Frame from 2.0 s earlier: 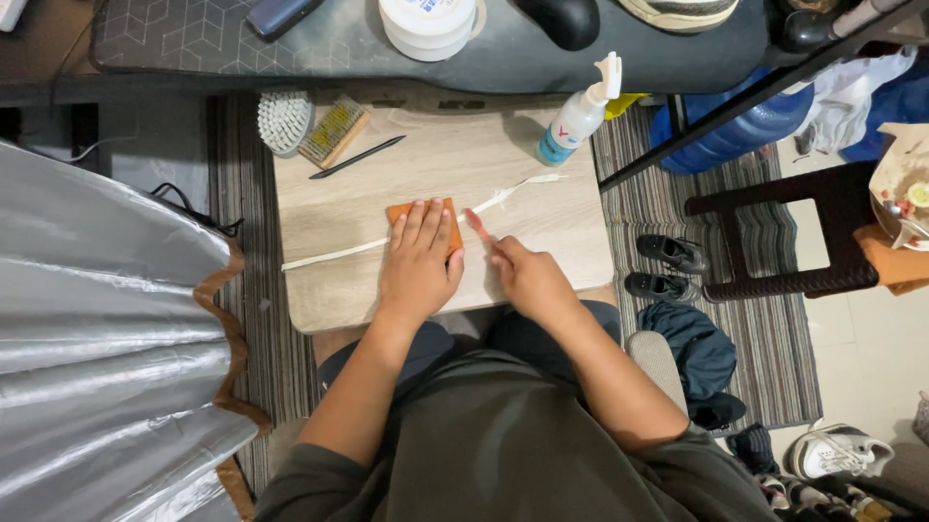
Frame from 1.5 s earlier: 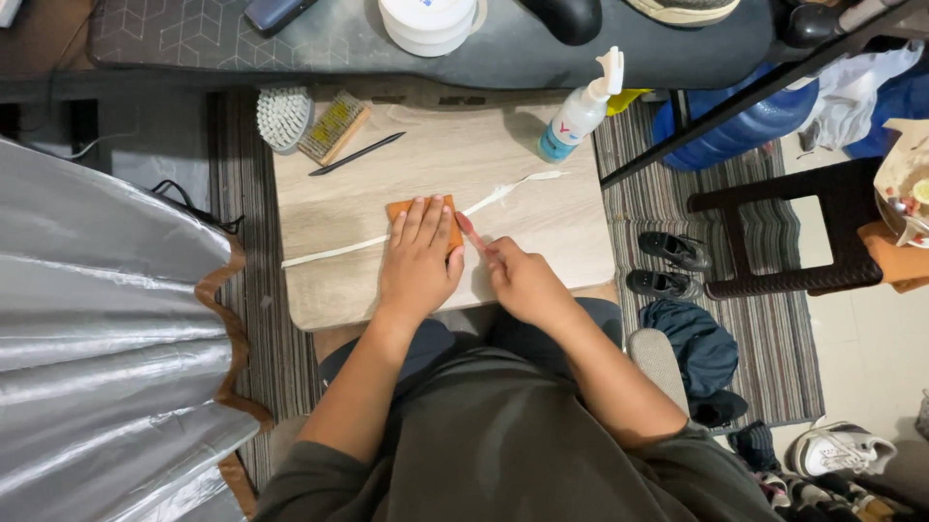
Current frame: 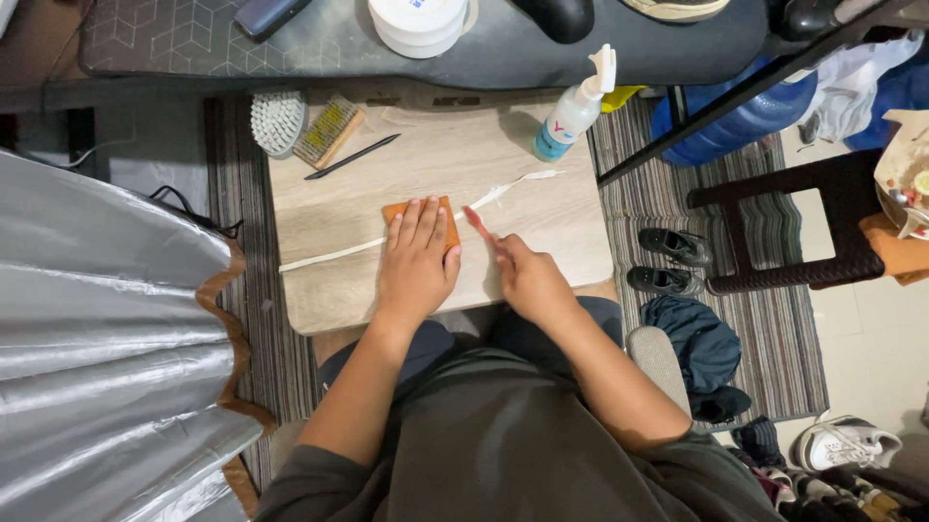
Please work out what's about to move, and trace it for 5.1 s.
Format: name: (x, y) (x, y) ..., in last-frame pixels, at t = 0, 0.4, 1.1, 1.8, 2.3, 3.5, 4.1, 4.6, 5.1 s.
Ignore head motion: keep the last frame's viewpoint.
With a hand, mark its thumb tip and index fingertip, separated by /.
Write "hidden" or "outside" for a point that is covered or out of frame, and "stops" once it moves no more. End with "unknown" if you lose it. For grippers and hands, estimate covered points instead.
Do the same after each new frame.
red toothbrush: (485, 233) (489, 233) (512, 213) (510, 212) (493, 224) (474, 237) (479, 239) (504, 217) (506, 214)
right hand: (499, 259)/(498, 252) (504, 256)/(502, 247) (521, 238)/(517, 230) (527, 236)/(522, 227) (508, 245)/(504, 236) (490, 258)/(487, 251) (493, 261)/(489, 256) (520, 245)/(518, 237) (521, 239)/(518, 229)

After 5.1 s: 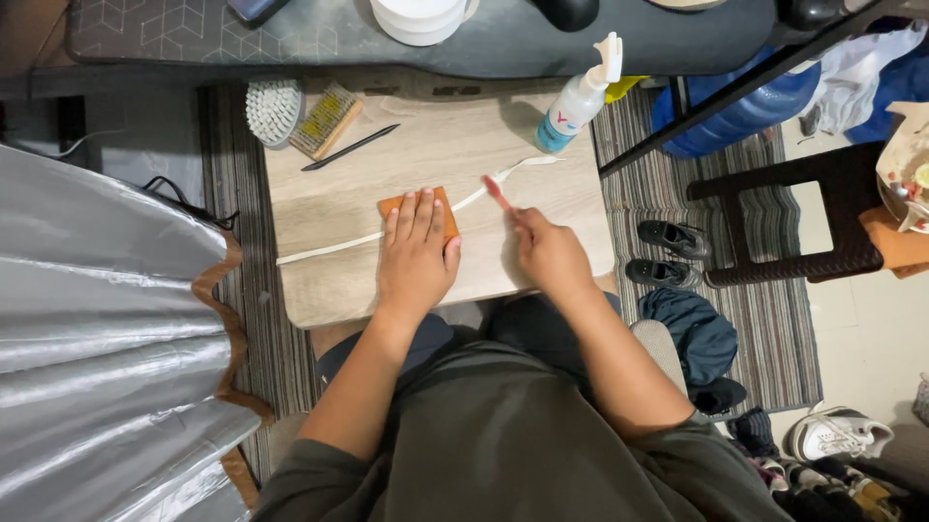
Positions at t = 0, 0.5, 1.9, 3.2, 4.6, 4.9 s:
red toothbrush: (507, 206) (483, 227) (484, 227) (484, 220) (488, 217) (507, 202)
right hand: (522, 232)/(518, 222) (498, 244)/(495, 238) (495, 245)/(491, 233) (497, 240)/(493, 229) (502, 237)/(498, 228) (519, 224)/(516, 217)

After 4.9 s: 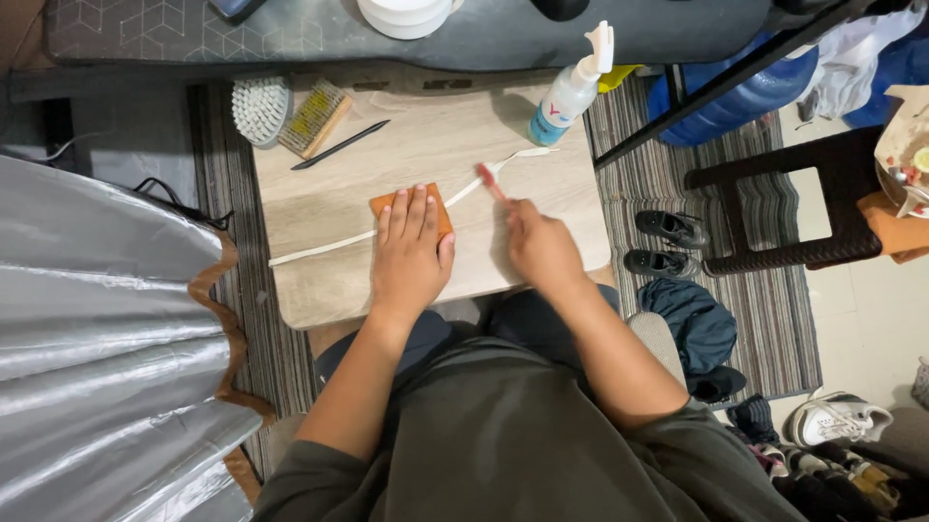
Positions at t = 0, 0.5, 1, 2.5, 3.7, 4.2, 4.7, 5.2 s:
red toothbrush: (501, 197) (489, 204) (467, 228) (473, 223) (487, 215) (505, 200) (480, 220) (470, 232)
right hand: (513, 219)/(511, 212) (505, 228)/(502, 218) (484, 249)/(479, 239) (490, 243)/(485, 234) (498, 241)/(494, 230) (515, 225)/(514, 214) (491, 239)/(491, 232) (483, 253)/(481, 243)

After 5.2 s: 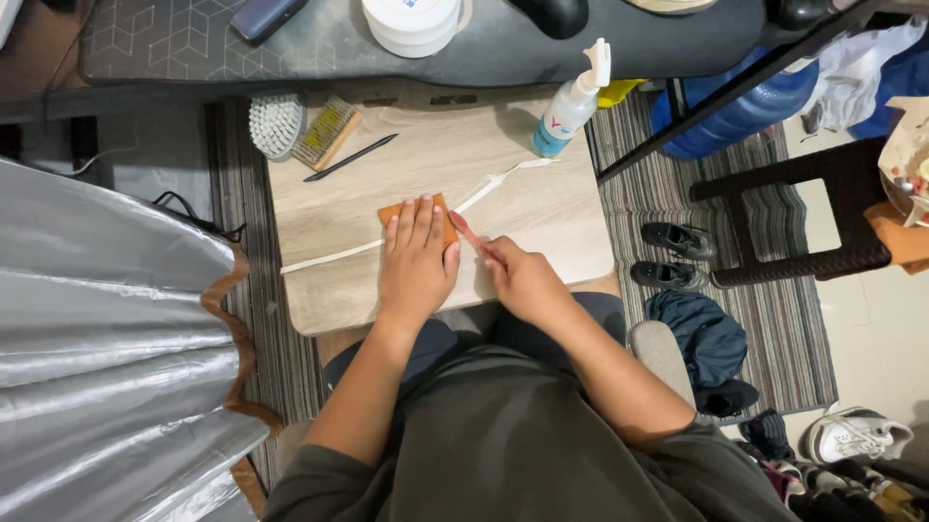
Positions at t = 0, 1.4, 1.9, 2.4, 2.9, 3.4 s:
red toothbrush: (475, 241) (478, 237) (489, 218) (511, 203) (484, 226) (475, 234)
right hand: (487, 261)/(485, 252) (491, 256)/(490, 248) (506, 242)/(502, 234) (525, 225)/(524, 217) (498, 247)/(496, 239) (488, 256)/(485, 241)

